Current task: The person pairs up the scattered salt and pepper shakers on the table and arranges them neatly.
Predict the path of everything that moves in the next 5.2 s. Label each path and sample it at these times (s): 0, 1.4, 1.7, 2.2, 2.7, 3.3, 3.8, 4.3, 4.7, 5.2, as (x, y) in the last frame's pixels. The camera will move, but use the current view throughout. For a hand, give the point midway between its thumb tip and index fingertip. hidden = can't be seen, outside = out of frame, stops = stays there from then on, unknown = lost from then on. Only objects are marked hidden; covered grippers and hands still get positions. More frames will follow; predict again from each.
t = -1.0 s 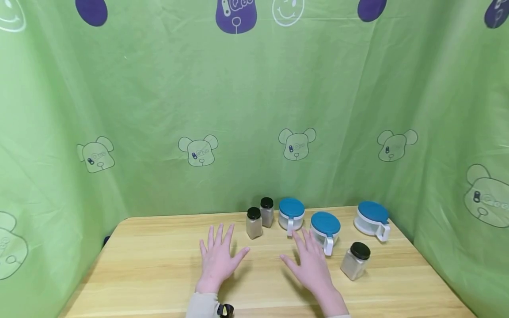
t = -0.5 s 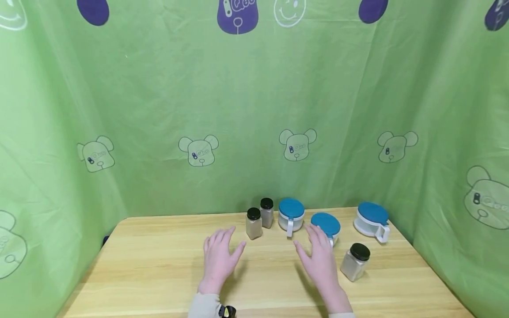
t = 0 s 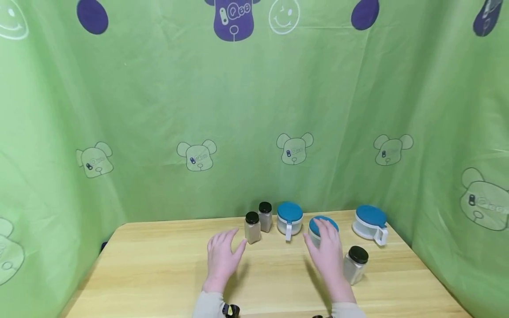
left hand: (255, 233) (264, 219) (265, 222) (265, 223) (265, 221) (265, 222) (265, 222) (267, 223) stops
right hand: (321, 225) (330, 220) (333, 221) (335, 224) (336, 225) (336, 225) (333, 225) (333, 223) (333, 220) (332, 216)

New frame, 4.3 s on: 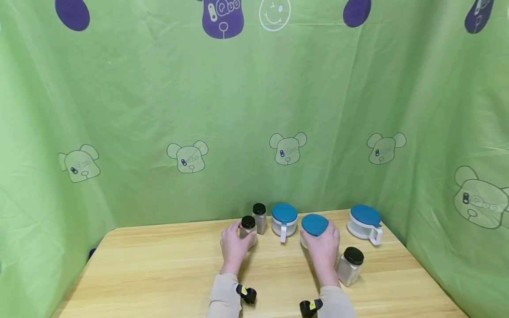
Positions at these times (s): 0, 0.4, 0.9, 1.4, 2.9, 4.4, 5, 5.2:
black-capped spice shaker: (249, 232) (250, 232) (251, 231) (253, 230) (243, 240) (210, 256) (200, 262) (196, 264)
blue-lidded seasoning jar with handle: (315, 232) (314, 230) (314, 226) (312, 224) (296, 244) (270, 258) (254, 262) (249, 263)
left hand: (261, 225) (262, 224) (264, 223) (265, 222) (256, 233) (225, 248) (215, 254) (212, 255)
right hand: (328, 223) (328, 221) (327, 216) (325, 214) (308, 232) (282, 245) (265, 250) (261, 250)

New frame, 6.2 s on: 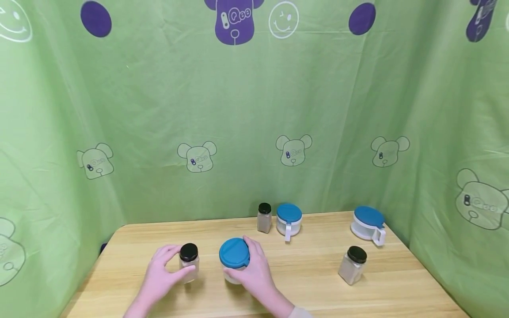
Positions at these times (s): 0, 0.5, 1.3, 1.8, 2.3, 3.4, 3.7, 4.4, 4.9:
black-capped spice shaker: (189, 263) (182, 263) (167, 263) (159, 266) (153, 267) (149, 270) stops
blue-lidded seasoning jar with handle: (235, 261) (226, 262) (209, 264) (202, 263) (197, 265) (187, 266) stops
left hand: (204, 254) (196, 254) (181, 253) (173, 255) (166, 256) (163, 260) stops
right hand: (247, 249) (237, 250) (222, 252) (214, 252) (210, 253) (199, 254) stops

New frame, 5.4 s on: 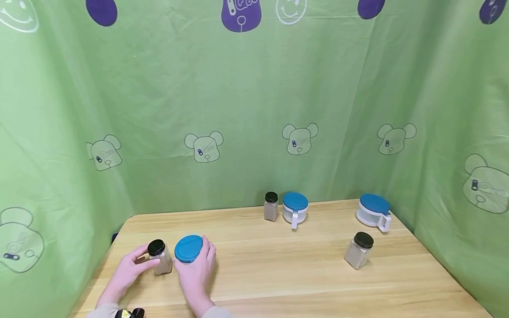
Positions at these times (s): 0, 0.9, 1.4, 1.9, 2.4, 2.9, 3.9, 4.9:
left hand: (172, 248) (171, 249) (171, 249) (169, 250) (169, 250) (165, 242) (175, 238) (197, 243)
right hand: (203, 245) (201, 248) (201, 250) (201, 250) (201, 248) (205, 240) (223, 236) (246, 237)

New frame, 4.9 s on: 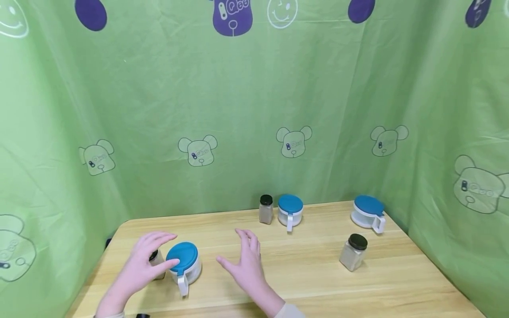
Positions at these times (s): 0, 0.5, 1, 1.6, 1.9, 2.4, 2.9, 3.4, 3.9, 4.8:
left hand: (191, 247) (203, 251) (217, 254) (230, 243) (234, 236) (244, 224) (254, 214) (261, 207) (265, 202) (272, 204)
right hand: (240, 240) (248, 244) (262, 243) (275, 232) (282, 225) (290, 214) (295, 208) (299, 205) (302, 203) (302, 202)

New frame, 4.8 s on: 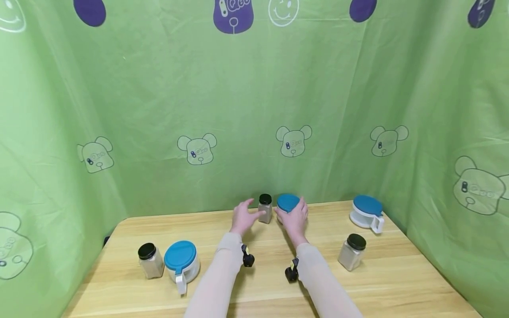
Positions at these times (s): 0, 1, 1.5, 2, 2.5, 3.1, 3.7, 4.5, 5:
black-capped spice shaker: (265, 208) (265, 208) (265, 208) (265, 209) (265, 209) (260, 208) (257, 211) (254, 217) (252, 220)
left hand: (271, 204) (278, 203) (278, 203) (278, 205) (279, 204) (273, 203) (270, 205) (268, 211) (265, 214)
right hand: (301, 201) (302, 204) (301, 203) (301, 204) (299, 205) (301, 205) (300, 206) (298, 209) (295, 210)

